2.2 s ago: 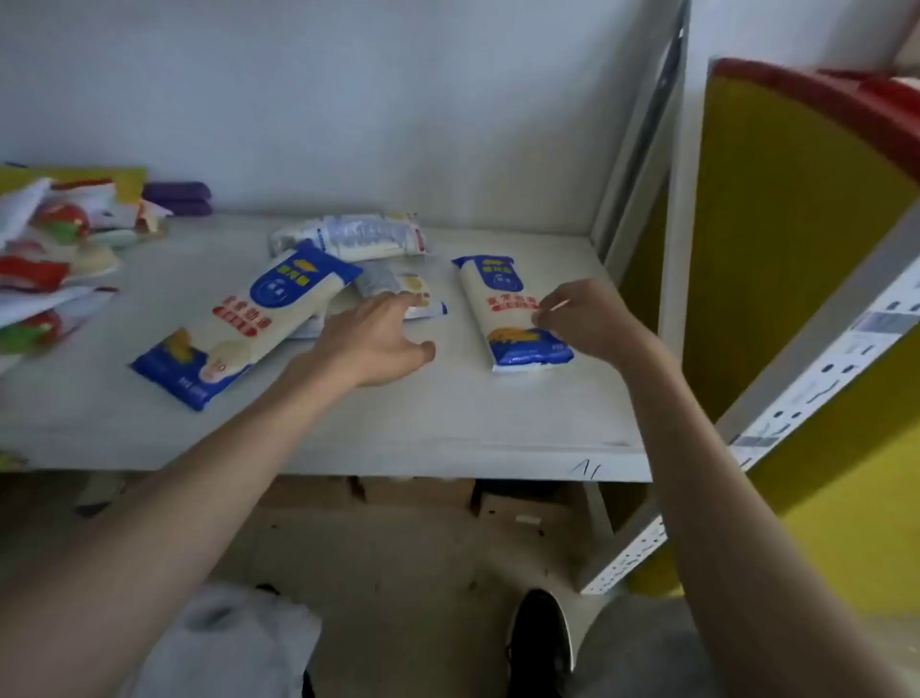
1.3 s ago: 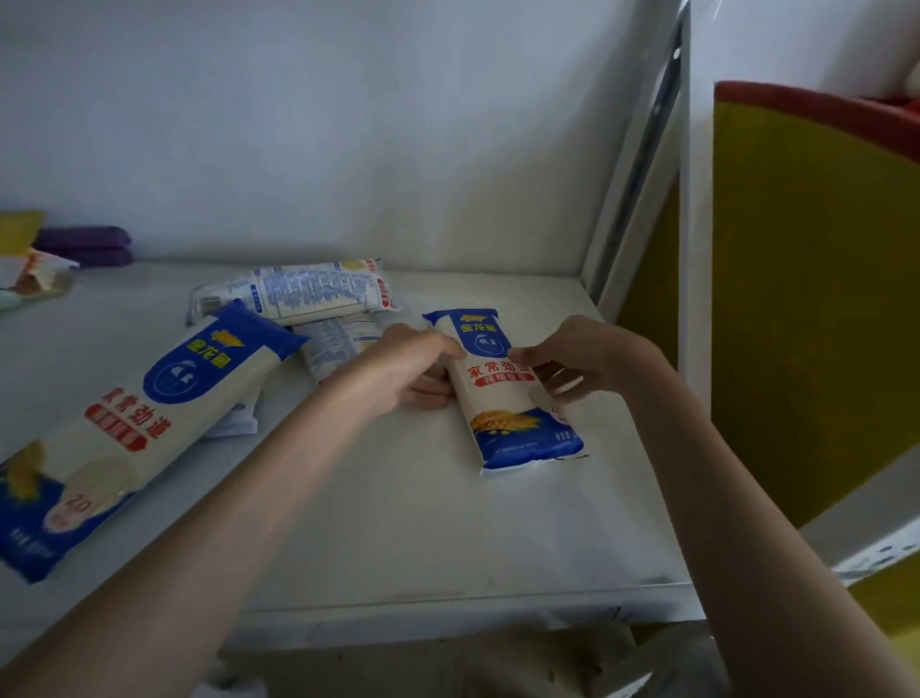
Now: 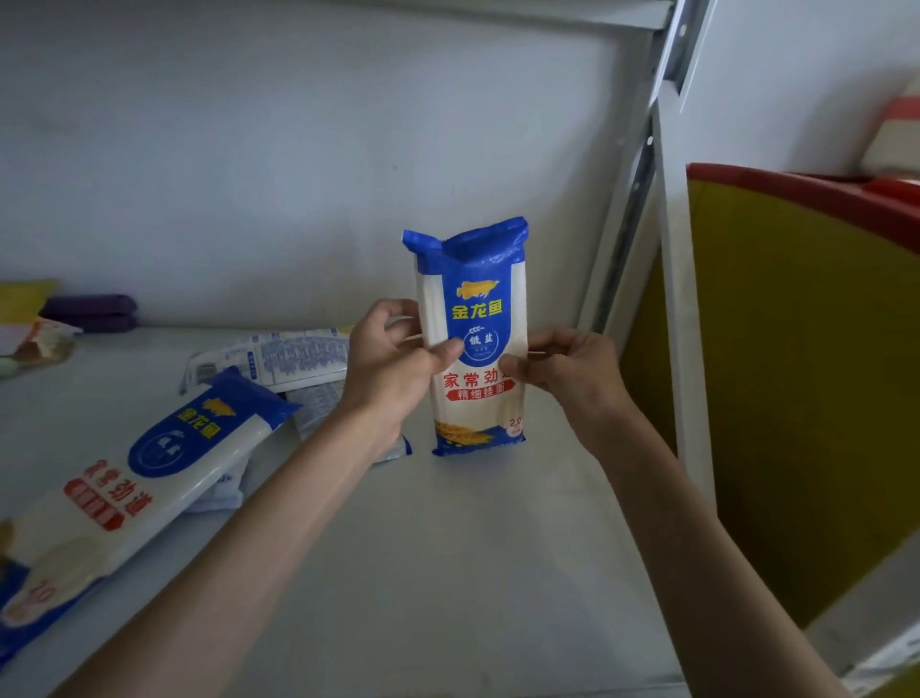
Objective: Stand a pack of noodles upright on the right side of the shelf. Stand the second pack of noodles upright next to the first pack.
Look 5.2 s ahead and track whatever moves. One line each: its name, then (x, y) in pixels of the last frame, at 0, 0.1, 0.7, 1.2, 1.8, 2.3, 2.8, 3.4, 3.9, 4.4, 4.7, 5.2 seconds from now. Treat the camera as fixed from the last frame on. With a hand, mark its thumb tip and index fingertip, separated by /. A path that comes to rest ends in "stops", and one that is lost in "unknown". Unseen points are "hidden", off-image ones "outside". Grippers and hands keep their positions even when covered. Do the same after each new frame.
blue and white noodle pack: (473, 350) (475, 355) (484, 322) (487, 291) (486, 281) (494, 277) (479, 274) stops
blue and white noodle pack: (118, 498) (118, 498) (118, 498) (118, 498) (118, 498) (118, 498) (118, 498) (118, 498) (129, 498) (223, 439) (324, 387) (429, 331)
left hand: (459, 344)/(428, 313) (462, 346)/(440, 312) (483, 335)/(470, 312) (469, 329)/(465, 303) (466, 331)/(461, 322) (467, 332)/(480, 316) (350, 336)/(371, 321) (160, 405)/(151, 393) (149, 453)/(115, 470) (232, 396)/(213, 401) (327, 339)/(309, 356) (429, 299)/(410, 323)
right hand: (505, 359)/(512, 353) (504, 367)/(511, 351) (477, 361)/(494, 336) (478, 323)/(487, 304) (499, 316)/(503, 311) (507, 311)/(509, 309) (433, 369)/(443, 369) (326, 413)/(321, 421) (223, 447)/(239, 450) (296, 372)/(292, 380) (371, 331)/(386, 336) (461, 297)/(468, 290)

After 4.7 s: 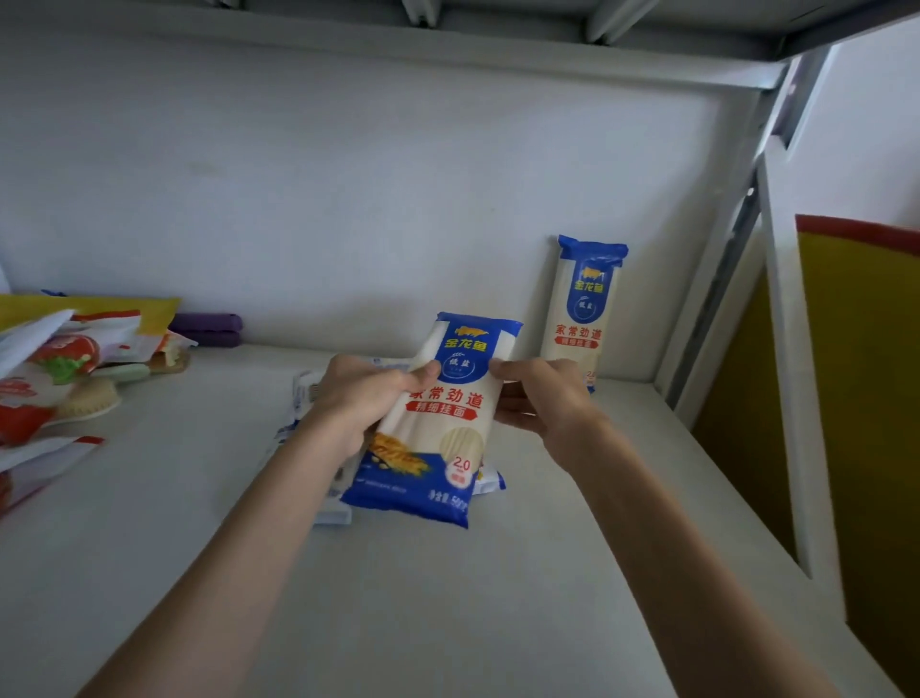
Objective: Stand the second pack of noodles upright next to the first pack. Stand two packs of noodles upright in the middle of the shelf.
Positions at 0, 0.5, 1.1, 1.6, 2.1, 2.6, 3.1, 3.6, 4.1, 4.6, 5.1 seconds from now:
blue and white noodle pack: (443, 413) (531, 370) (527, 348) (518, 327) (511, 309) stops
blue and white noodle pack: (313, 386) (313, 386) (313, 386) (313, 386) (313, 386) (313, 386) (386, 381) (372, 426) (382, 470) (378, 442) (390, 365)
left hand: (445, 367)/(421, 383) (536, 336)/(513, 357) (520, 357)/(509, 347) (512, 330)/(504, 328) (504, 317)/(492, 318) (492, 316)/(486, 316) (377, 371)/(340, 356) (384, 437)/(353, 398) (397, 452)/(359, 436) (391, 453)/(354, 435) (394, 396)/(391, 385)
right hand: (487, 362)/(501, 369) (568, 335)/(574, 329) (533, 388)/(546, 367) (519, 368)/(534, 343) (513, 347)/(528, 330) (523, 353)/(536, 348) (431, 412)/(458, 416) (406, 471)/(462, 446) (447, 451)/(483, 466) (466, 426)/(483, 429) (457, 304)/(478, 311)

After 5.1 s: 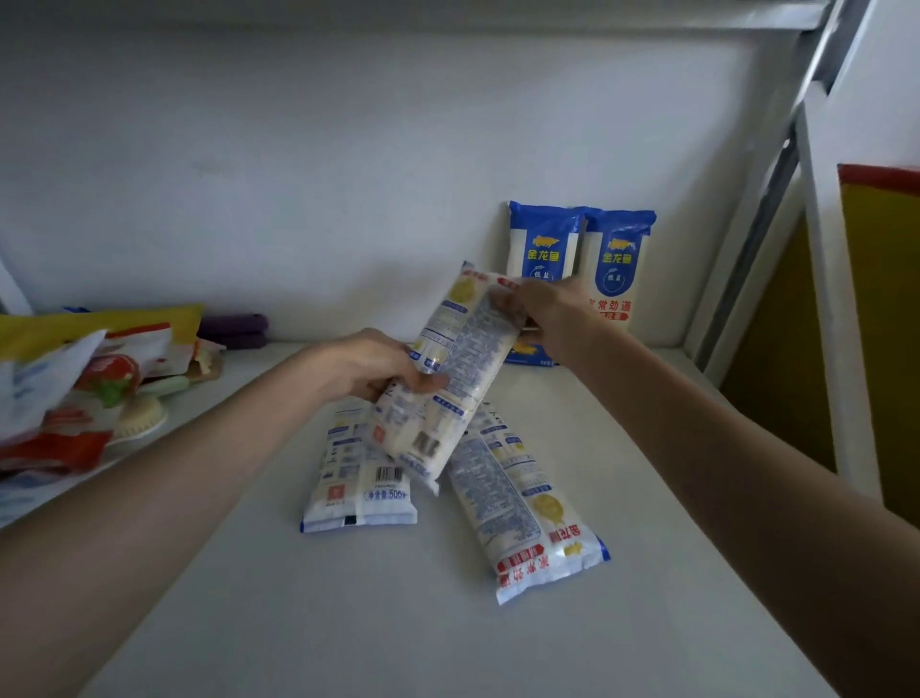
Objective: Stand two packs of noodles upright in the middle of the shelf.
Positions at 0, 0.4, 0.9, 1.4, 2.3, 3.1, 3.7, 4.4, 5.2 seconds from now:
blue and white noodle pack: (450, 374) (448, 296) (467, 283) (459, 284) (471, 281) (464, 279) stops
blue and white noodle pack: (359, 468) (359, 468) (359, 468) (359, 468) (359, 468) (364, 442) (350, 450) (359, 295) (393, 282)
left hand: (443, 394)/(434, 381) (451, 313)/(436, 304) (476, 307)/(459, 301) (460, 314)/(446, 310) (462, 316)/(457, 305) (358, 412)/(339, 407) (338, 441)/(326, 437) (354, 314)/(340, 306) (391, 310)/(382, 306)
right hand: (493, 294)/(513, 298) (461, 262)/(483, 262) (500, 251)/(503, 232) (480, 275)/(494, 259) (478, 327)/(487, 321) (424, 392)/(429, 388) (385, 445)/(387, 442) (400, 325)/(405, 327) (441, 321)/(436, 315)

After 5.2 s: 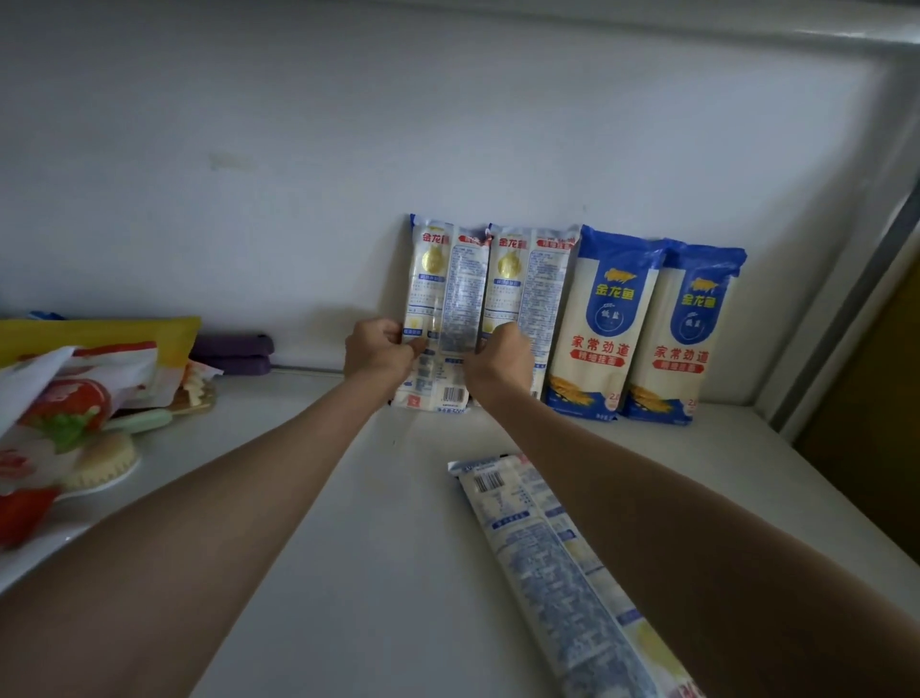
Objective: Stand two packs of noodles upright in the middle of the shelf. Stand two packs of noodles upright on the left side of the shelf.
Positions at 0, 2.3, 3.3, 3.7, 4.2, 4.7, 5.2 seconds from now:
blue and white noodle pack: (561, 583) (472, 454) (364, 438) (361, 423) (331, 350) (361, 317) (355, 317)
left hand: (428, 344)/(417, 339) (401, 479)/(378, 473) (378, 500)/(347, 449) (360, 507)/(354, 462) (327, 404)/(319, 382) (347, 362)/(340, 346) (351, 366)/(327, 347)
right hand: (488, 362)/(485, 356) (515, 399)/(525, 398) (366, 394)/(367, 378) (395, 447)/(405, 445) (357, 358)/(367, 367) (391, 328)/(388, 313) (423, 362)/(426, 371)

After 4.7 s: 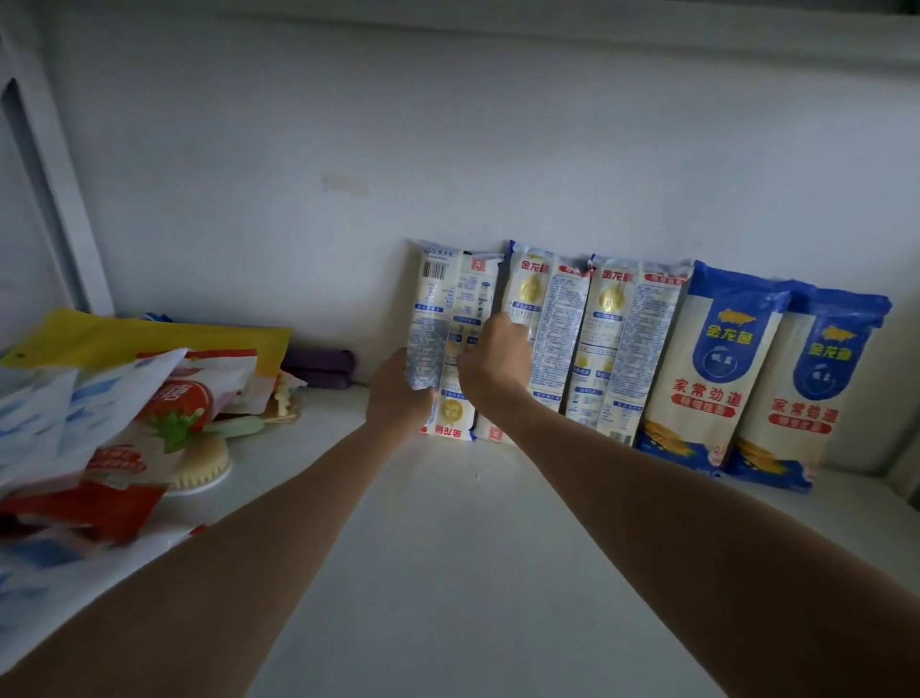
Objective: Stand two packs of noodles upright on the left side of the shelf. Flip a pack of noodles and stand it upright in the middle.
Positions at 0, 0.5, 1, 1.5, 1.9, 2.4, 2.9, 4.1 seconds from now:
blue and white noodle pack: (621, 353) (621, 353) (621, 353) (621, 353) (628, 366) (649, 385) (665, 400) (628, 393)
left hand: (432, 386)/(426, 369) (435, 390)/(412, 369) (512, 411)/(508, 381) (580, 403)/(575, 374) (598, 396)/(614, 402) (606, 365)/(620, 369) (660, 354)/(660, 356) (649, 463)/(628, 408)
right hand: (482, 355)/(480, 339) (512, 393)/(515, 403) (645, 438)/(644, 430) (641, 417)/(653, 390) (639, 407)/(638, 401) (679, 396)/(670, 401) (653, 400)/(610, 419) (641, 461)/(630, 441)

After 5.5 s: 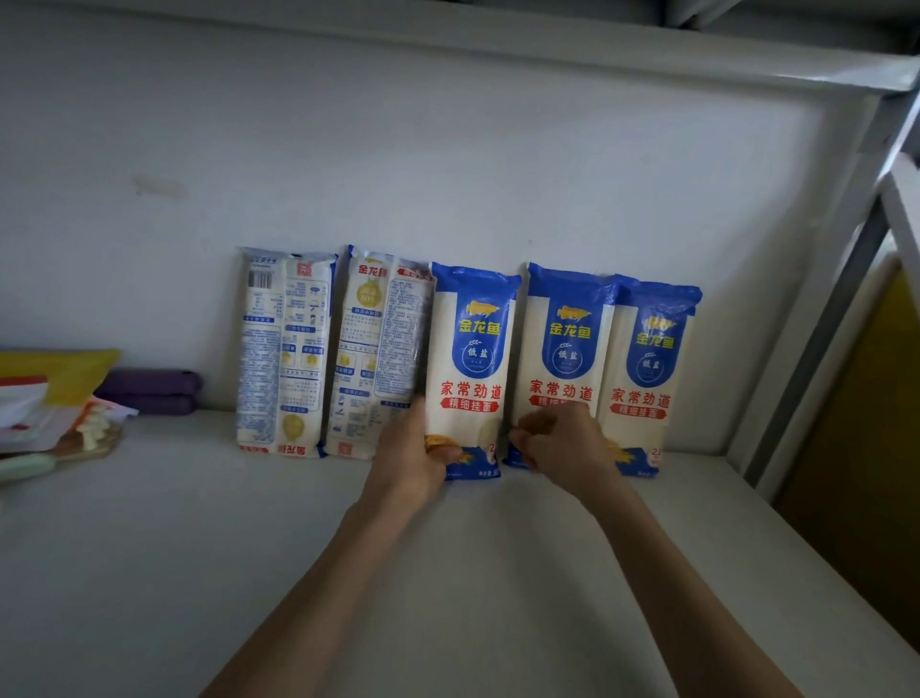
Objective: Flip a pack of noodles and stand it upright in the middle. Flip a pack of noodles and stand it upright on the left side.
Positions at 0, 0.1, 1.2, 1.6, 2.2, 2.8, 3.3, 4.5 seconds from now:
blue and white noodle pack: (379, 354) (379, 354) (379, 354) (379, 354) (379, 354) (376, 355) (385, 359) (416, 365)
left hand: (460, 452)/(442, 407) (459, 449)/(441, 413) (446, 429)/(451, 430) (451, 434)/(469, 416) (344, 363)/(344, 347) (372, 349)/(375, 358) (396, 370)/(382, 354) (381, 332)/(387, 320)
right hand: (515, 431)/(515, 424) (497, 445)/(500, 436) (480, 446)/(479, 444) (488, 459)/(476, 447) (424, 413)/(408, 393) (409, 432)/(388, 401) (408, 417)/(405, 407) (440, 410)/(436, 395)

